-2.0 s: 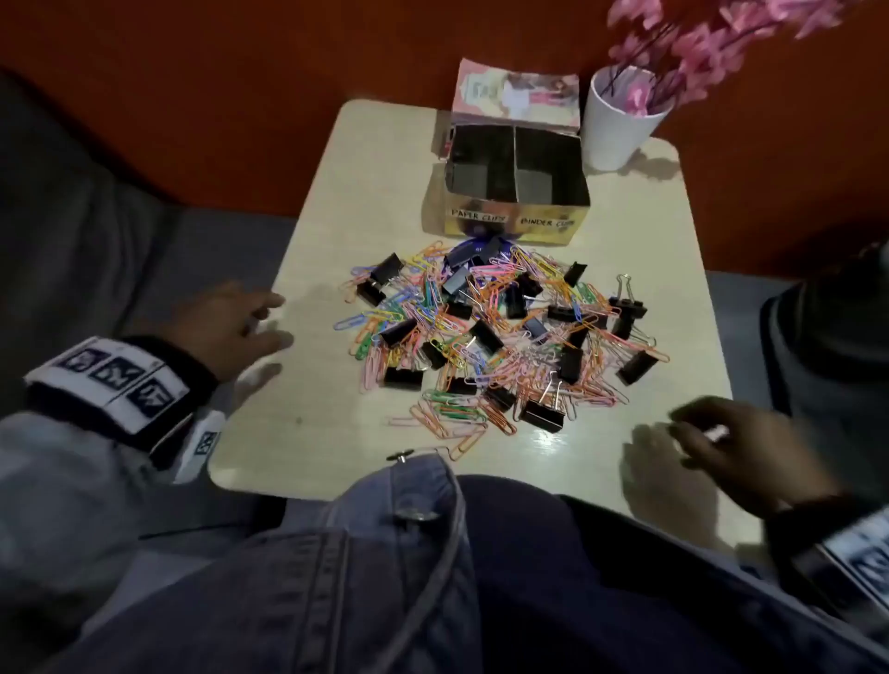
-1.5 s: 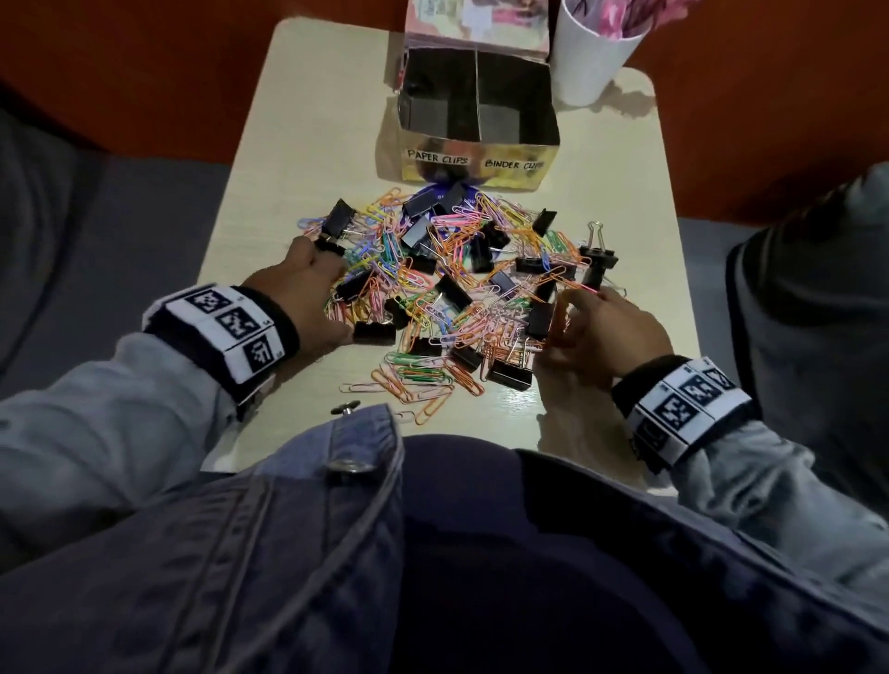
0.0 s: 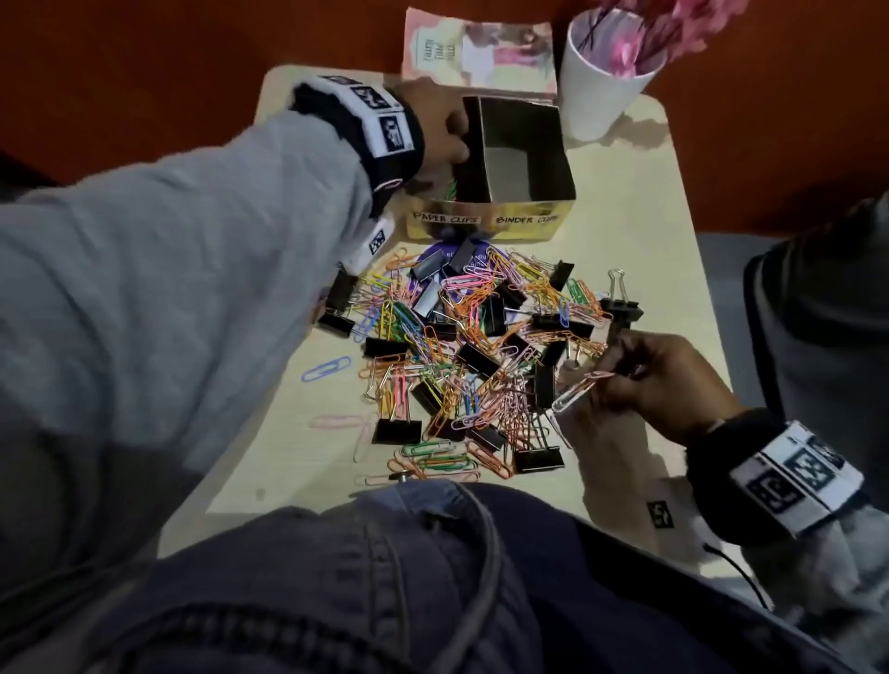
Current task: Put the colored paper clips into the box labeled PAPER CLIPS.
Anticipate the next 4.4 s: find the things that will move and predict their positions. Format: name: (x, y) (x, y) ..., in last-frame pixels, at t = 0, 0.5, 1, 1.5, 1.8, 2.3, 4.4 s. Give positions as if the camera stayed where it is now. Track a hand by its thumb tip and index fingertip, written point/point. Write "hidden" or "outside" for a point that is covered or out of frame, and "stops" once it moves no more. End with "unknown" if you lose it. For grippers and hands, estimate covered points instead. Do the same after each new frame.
pink and white paper clips: (581, 389) (486, 157) (434, 185) (439, 185) (439, 185) (439, 185) hidden
bunch of pink and orange paper clips: hidden (470, 287) (470, 287) (464, 286) (467, 289) (465, 303) (446, 169)
left hand: (469, 143)/(464, 124) (354, 386)/(358, 332) (379, 317)/(392, 268) (392, 301)/(391, 245) (407, 308)/(406, 261) (443, 292)/(409, 260) (385, 317)/(391, 287)
right hand: (602, 390)/(602, 386) (505, 151)/(525, 150) (433, 157)/(433, 149) (466, 320)/(466, 258) (470, 307)/(466, 264) (477, 308)/(475, 271) (439, 81)/(437, 65)

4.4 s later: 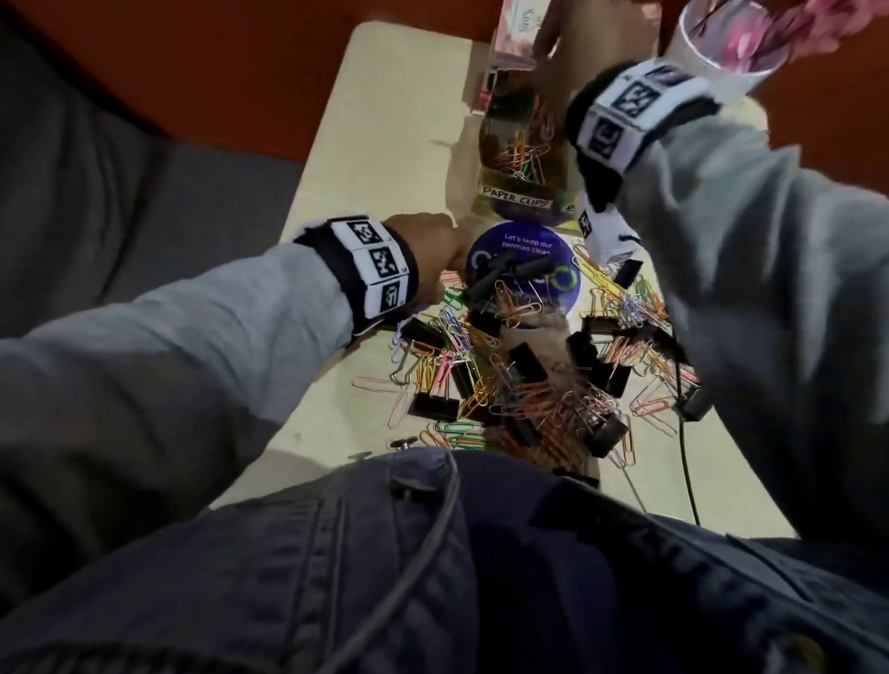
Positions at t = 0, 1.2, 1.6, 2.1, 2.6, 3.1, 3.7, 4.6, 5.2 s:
small bunch of colored paper clips: hidden hidden hidden (610, 206) (520, 137) (521, 141) (521, 141) hidden hidden
green and yellow paper clips: hidden hidden (492, 256) (486, 276) hidden hidden hidden (559, 128) (530, 154)
left hand: (437, 288)/(447, 259) (482, 282)/(494, 250) (482, 293)/(505, 216) (480, 296)/(502, 250) (489, 276)/(499, 252) (488, 293)/(497, 266) (491, 302)/(499, 276) (545, 123)/(553, 127) (440, 244)/(445, 228)
right hand: (538, 50)/(537, 34) (591, 284)/(592, 250) (581, 272)/(588, 267) (605, 212)/(593, 212) (525, 98)/(525, 98) (666, 298)/(687, 293) (635, 328)/(639, 298) (647, 314)/(624, 298) (570, 101)/(545, 93)

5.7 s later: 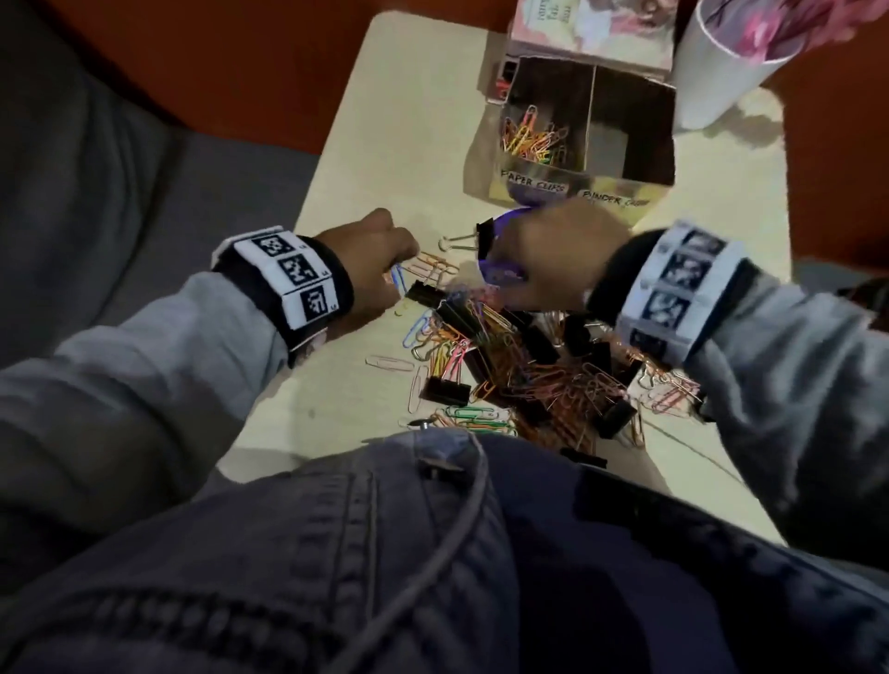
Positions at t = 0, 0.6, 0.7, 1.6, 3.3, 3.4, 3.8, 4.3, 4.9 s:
bunch of mixed paper clips: hidden hidden hidden (454, 295) (529, 115) (531, 122) (534, 144) (534, 144) hidden
black binder clip: (425, 295) (425, 295) (425, 295) (425, 295) (425, 295) (425, 295) (425, 295) (436, 305) (444, 312)
left hand: (399, 292)/(412, 249) (462, 343)/(428, 273) (460, 352)/(432, 273) (475, 277)/(440, 296) (526, 83)/(529, 100) unknown
right hand: (487, 294)/(500, 268) (479, 326)/(482, 281) (481, 314)/(477, 285) (493, 317)/(492, 281) unknown

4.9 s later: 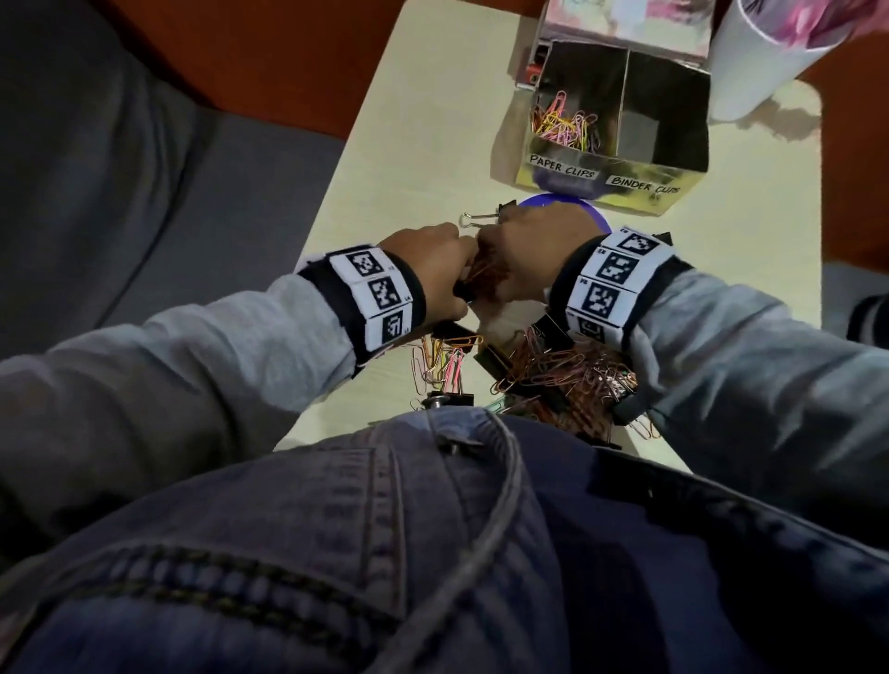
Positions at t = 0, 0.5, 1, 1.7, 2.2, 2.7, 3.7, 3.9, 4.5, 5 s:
blue, green and pink paper clips: (456, 288) (462, 284) (490, 272) (521, 271) (541, 202) (563, 128) (563, 128) hidden hidden hidden
black binder clip: (465, 289) (372, 304) hidden hidden (412, 312) (412, 312) (410, 268) stops
black binder clip: (454, 332) (454, 332) (454, 332) (454, 332) (454, 332) (454, 332) (454, 332) (454, 332) (477, 279) (476, 273)
blue and red paper clips: hidden hidden hidden hidden (475, 283) (479, 281) (493, 274) (549, 180) hidden hidden
left hand: (468, 303)/(463, 266) (364, 321)/(387, 284) (488, 305)/(489, 243) (503, 277)/(505, 261) unknown
right hand: (495, 292)/(493, 250) (498, 302)/(505, 247) (525, 279)/(517, 251) (544, 269)/(539, 265) unknown

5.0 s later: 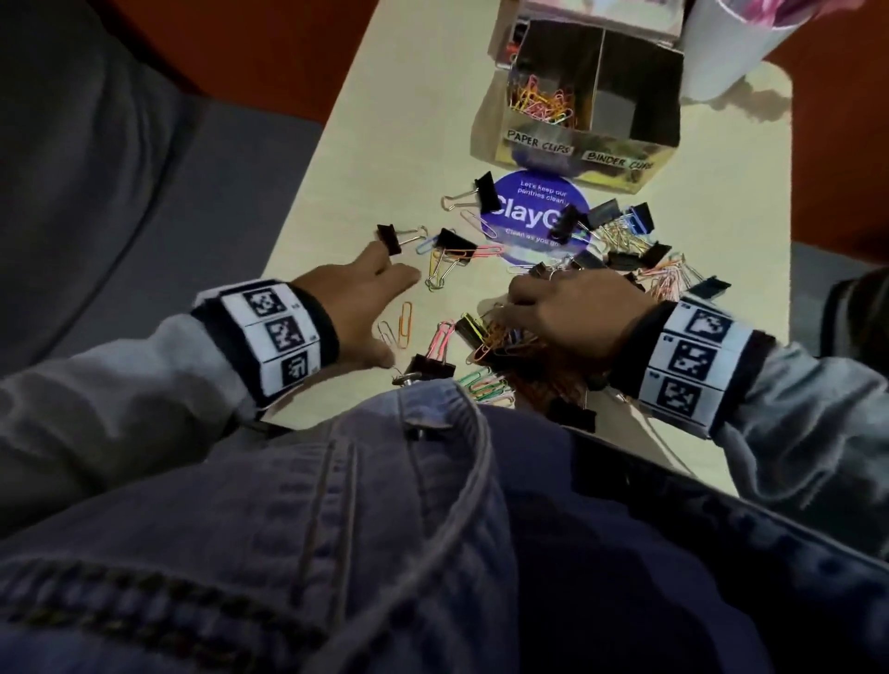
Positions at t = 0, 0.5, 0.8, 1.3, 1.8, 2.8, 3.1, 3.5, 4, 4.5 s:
black binder clip: (454, 245) (492, 248) (491, 243) (491, 243) (491, 243) (490, 239) (497, 257) (488, 243) (435, 183) (435, 199)
bunch of pink and orange paper clips: (508, 333) (489, 325) (508, 312) (559, 178) (526, 90) (542, 101) hidden hidden hidden hidden
left hand: (394, 361)/(414, 274) (454, 294)/(483, 242) (400, 357)/(416, 273) (446, 298)/(453, 237) (461, 269)/(481, 214) (476, 285)/(494, 229) (481, 271)/(496, 232) (491, 247)/(502, 232) (430, 198)/(431, 173) (413, 320)/(419, 276)
right hand: (528, 333)/(487, 307) (502, 320)/(483, 302) (522, 305)/(514, 296) (574, 194)/(565, 190) (544, 104)/(544, 96) (510, 288)/(497, 266) (534, 282)/(522, 275) (539, 293)/(533, 282) (530, 306)/(518, 272) (516, 262)/(505, 238)

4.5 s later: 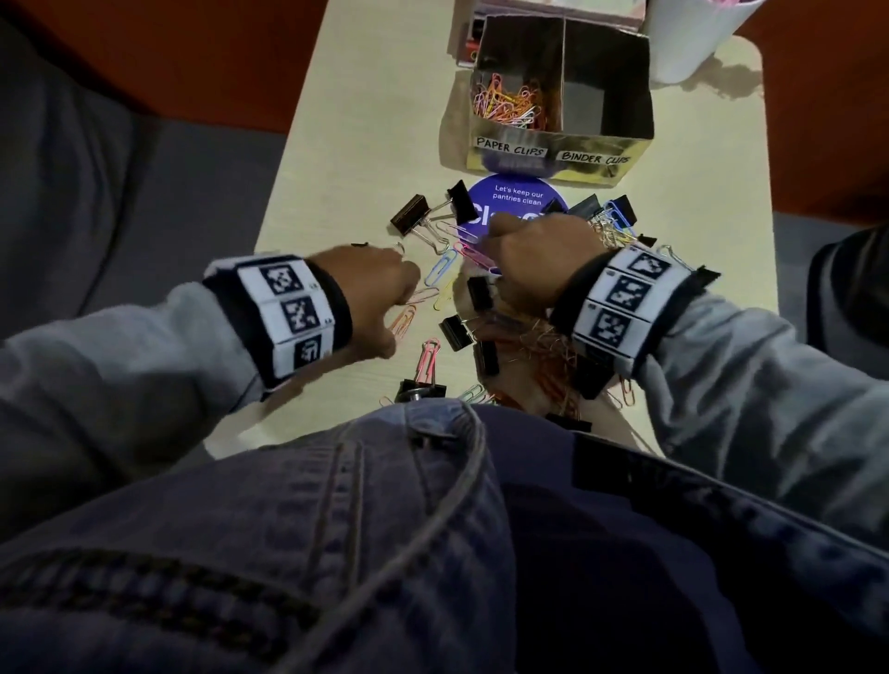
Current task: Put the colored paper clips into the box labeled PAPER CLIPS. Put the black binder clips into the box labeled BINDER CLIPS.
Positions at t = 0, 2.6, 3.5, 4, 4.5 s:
small bunch of pastel paper clips: hidden hidden (507, 287) (560, 23) (510, 99)
left hand: (398, 345)/(399, 298) (474, 206)/(462, 162) (459, 367)/(472, 355) (464, 348)/(481, 336) (472, 342)/(490, 343)
right hand: (498, 273)/(484, 248) (486, 410)/(495, 419) (514, 286)/(515, 265) (558, 41)/(568, 38) (563, 71)/(564, 74)

